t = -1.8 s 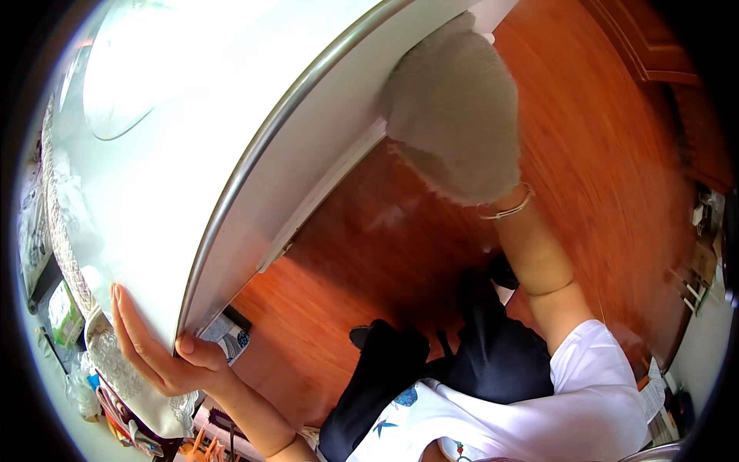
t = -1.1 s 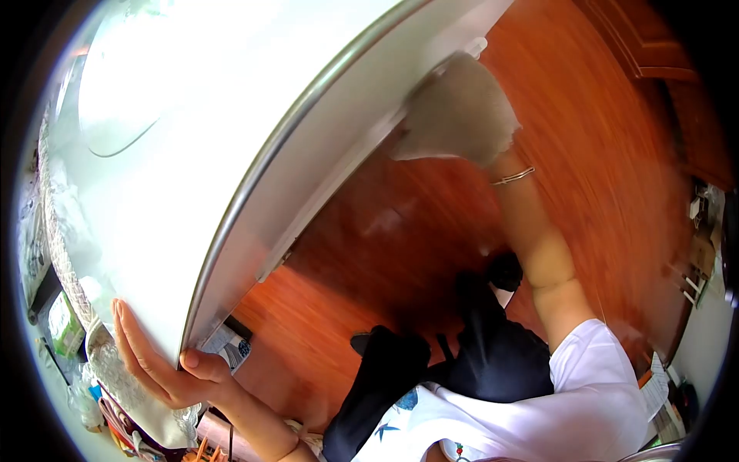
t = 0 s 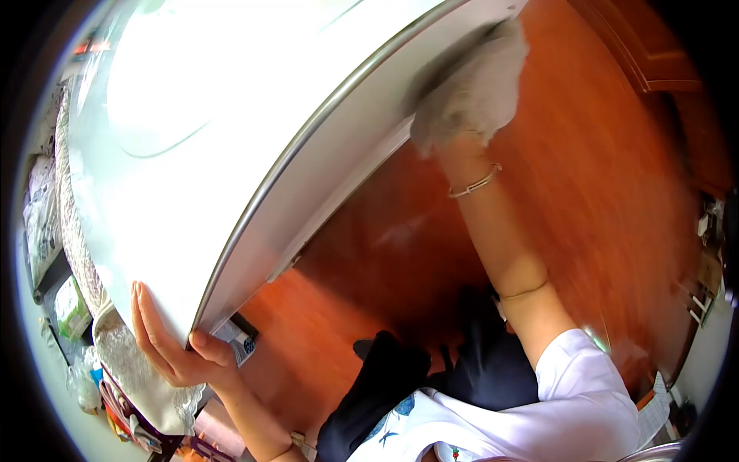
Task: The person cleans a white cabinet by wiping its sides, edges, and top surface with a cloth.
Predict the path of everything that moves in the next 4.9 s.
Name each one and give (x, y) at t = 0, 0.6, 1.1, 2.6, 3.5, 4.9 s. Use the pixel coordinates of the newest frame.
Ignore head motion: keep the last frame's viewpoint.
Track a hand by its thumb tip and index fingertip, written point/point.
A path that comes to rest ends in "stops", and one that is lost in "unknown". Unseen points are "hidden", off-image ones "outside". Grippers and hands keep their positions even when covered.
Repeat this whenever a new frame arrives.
grey-beige cleaning cloth: (473, 83) (377, 242) (406, 295) (343, 195) (339, 223) (479, 89)
left hand: (188, 335)/(139, 289) (270, 317)/(247, 301) (396, 303)/(386, 250) (188, 349)/(155, 350) (195, 356)/(157, 353) (194, 353)/(157, 350)
right hand: (441, 94)/(446, 87) (380, 249)/(366, 242) (418, 299)/(407, 256) (342, 188)/(346, 156) (347, 235)/(333, 223) (488, 79)/(490, 70)

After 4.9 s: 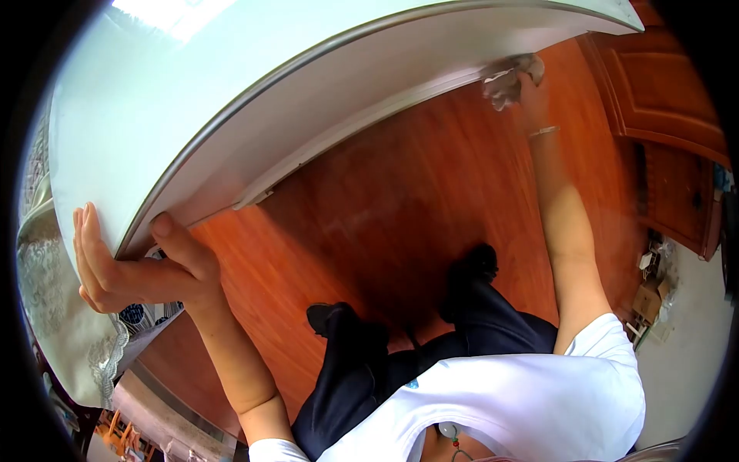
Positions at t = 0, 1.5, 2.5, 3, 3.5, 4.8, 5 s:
grey-beige cleaning cloth: (508, 79) (463, 143) (463, 118) (468, 117) (464, 119) (460, 115) (420, 109)
left hand: (159, 215)/(91, 203) (157, 215)/(96, 192) (136, 226)/(100, 191) (150, 223)/(100, 190) (137, 226)/(87, 230) (136, 231)/(92, 212) (134, 227)/(88, 214)
right hand: (520, 72)/(522, 68) (507, 109)/(502, 109) (483, 94)/(479, 80) (499, 83)/(503, 70) (470, 73)/(499, 72) (466, 110)/(462, 92) (432, 116)/(426, 96)

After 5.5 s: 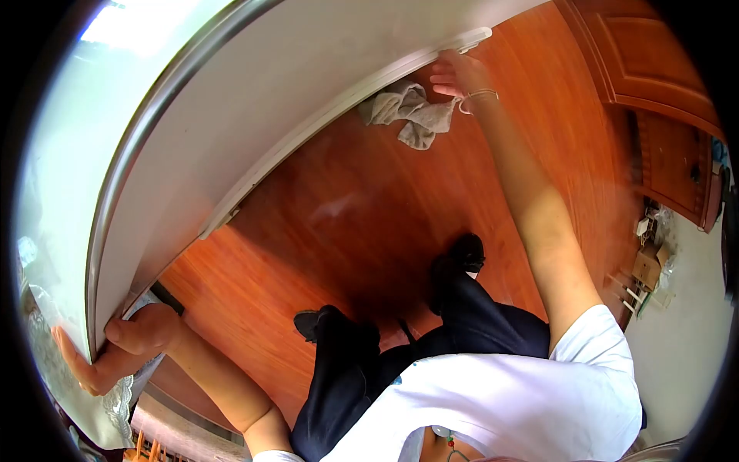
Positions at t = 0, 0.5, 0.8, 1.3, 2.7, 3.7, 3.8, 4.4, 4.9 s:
grey-beige cleaning cloth: (406, 111) (406, 111) (406, 111) (447, 82) (409, 81) (443, 62) (450, 60) (450, 68) (450, 70)
left hand: (105, 336)/(58, 310) (102, 337)/(61, 324) (105, 338)/(59, 313) (105, 342)/(62, 313) (76, 374)/(53, 326) (68, 288)/(54, 316) (57, 307)/(48, 318) (56, 319)/(44, 319) (54, 333)/(43, 315)
right hand: (443, 49)/(440, 59) (438, 45)/(436, 57) (409, 94)/(418, 83) (490, 44)/(485, 45) (396, 80)/(399, 86) (431, 71)/(431, 67) (436, 68)/(437, 66) (430, 78)/(447, 60) (421, 82)/(434, 60)

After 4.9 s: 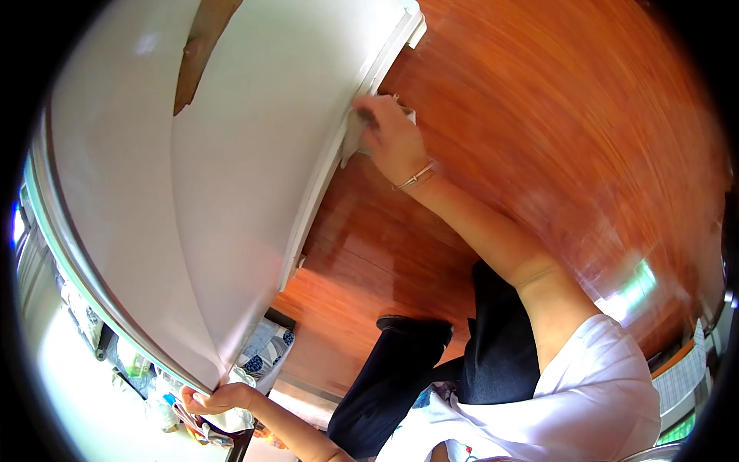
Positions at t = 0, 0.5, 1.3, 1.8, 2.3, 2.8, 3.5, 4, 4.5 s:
grey-beige cleaning cloth: (360, 129) (390, 102) (394, 94) (423, 58) (436, 50) (424, 66) (360, 127) (327, 171) (343, 169)
right hand: (367, 128)/(361, 100) (402, 25)/(410, 17) (416, 2)/(428, 4) outside outside (419, 61)/(420, 41) (367, 109)/(362, 93) (318, 135)/(324, 118) (306, 194)/(303, 172)

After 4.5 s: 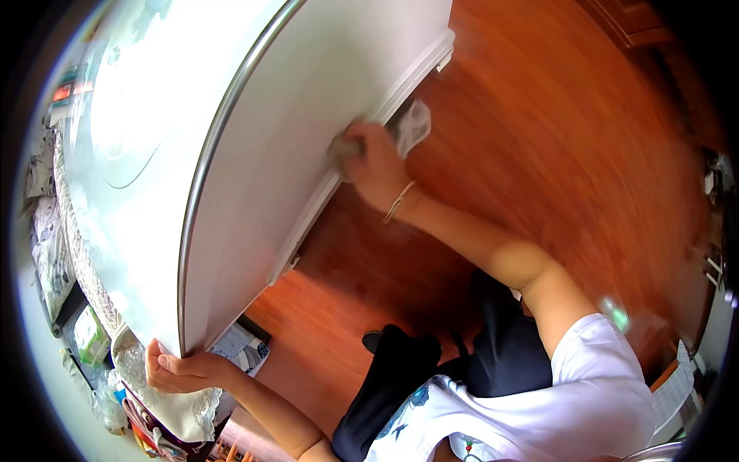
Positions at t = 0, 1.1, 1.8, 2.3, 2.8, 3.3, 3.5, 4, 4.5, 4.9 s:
grey-beige cleaning cloth: (387, 136) (406, 103) (411, 99) (415, 117) (443, 53) (473, 11) (506, 13) (459, 34) (363, 113) (400, 142)
left hand: (160, 362)/(153, 342) (159, 364)/(151, 342) (160, 363)/(152, 341) (160, 357)/(154, 344) (161, 355)/(155, 348) (162, 357)/(155, 345) (161, 358)/(155, 348) (162, 359)/(155, 346) (161, 359)/(155, 343) (175, 360)/(160, 360)
right hand: (348, 153)/(352, 132) (397, 93)/(414, 64) (378, 122)/(395, 76) (358, 141)/(376, 95) (368, 94)/(385, 39) (431, 6)/outside outside (373, 54)/(399, 9) (339, 127)/(329, 87) (353, 182)/(352, 152)

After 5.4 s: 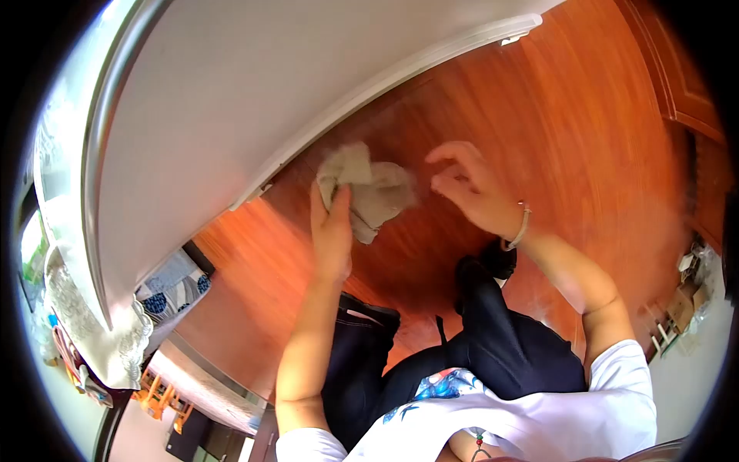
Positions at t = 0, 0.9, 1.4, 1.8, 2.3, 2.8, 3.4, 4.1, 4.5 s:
grey-beige cleaning cloth: (367, 191) (431, 87) (426, 93) (396, 107) (299, 160) (415, 99) (348, 214) (299, 311) (99, 363)
left hand: (345, 182)/(335, 167) (354, 258)/(363, 248) (364, 238)/(370, 233) (345, 205)/(328, 167) (307, 230)/(320, 228) (403, 110)/(414, 85) outside (261, 282)/(268, 267) (133, 392)/(86, 342)
right hand: (438, 190)/(431, 168) (400, 111)/(381, 89) (474, 72)/(457, 51) (396, 137)/(388, 119) (516, 245)/(503, 232) (489, 242)/(472, 232) (437, 234)/(422, 229) (446, 218)/(433, 216) (458, 225)/(445, 219)

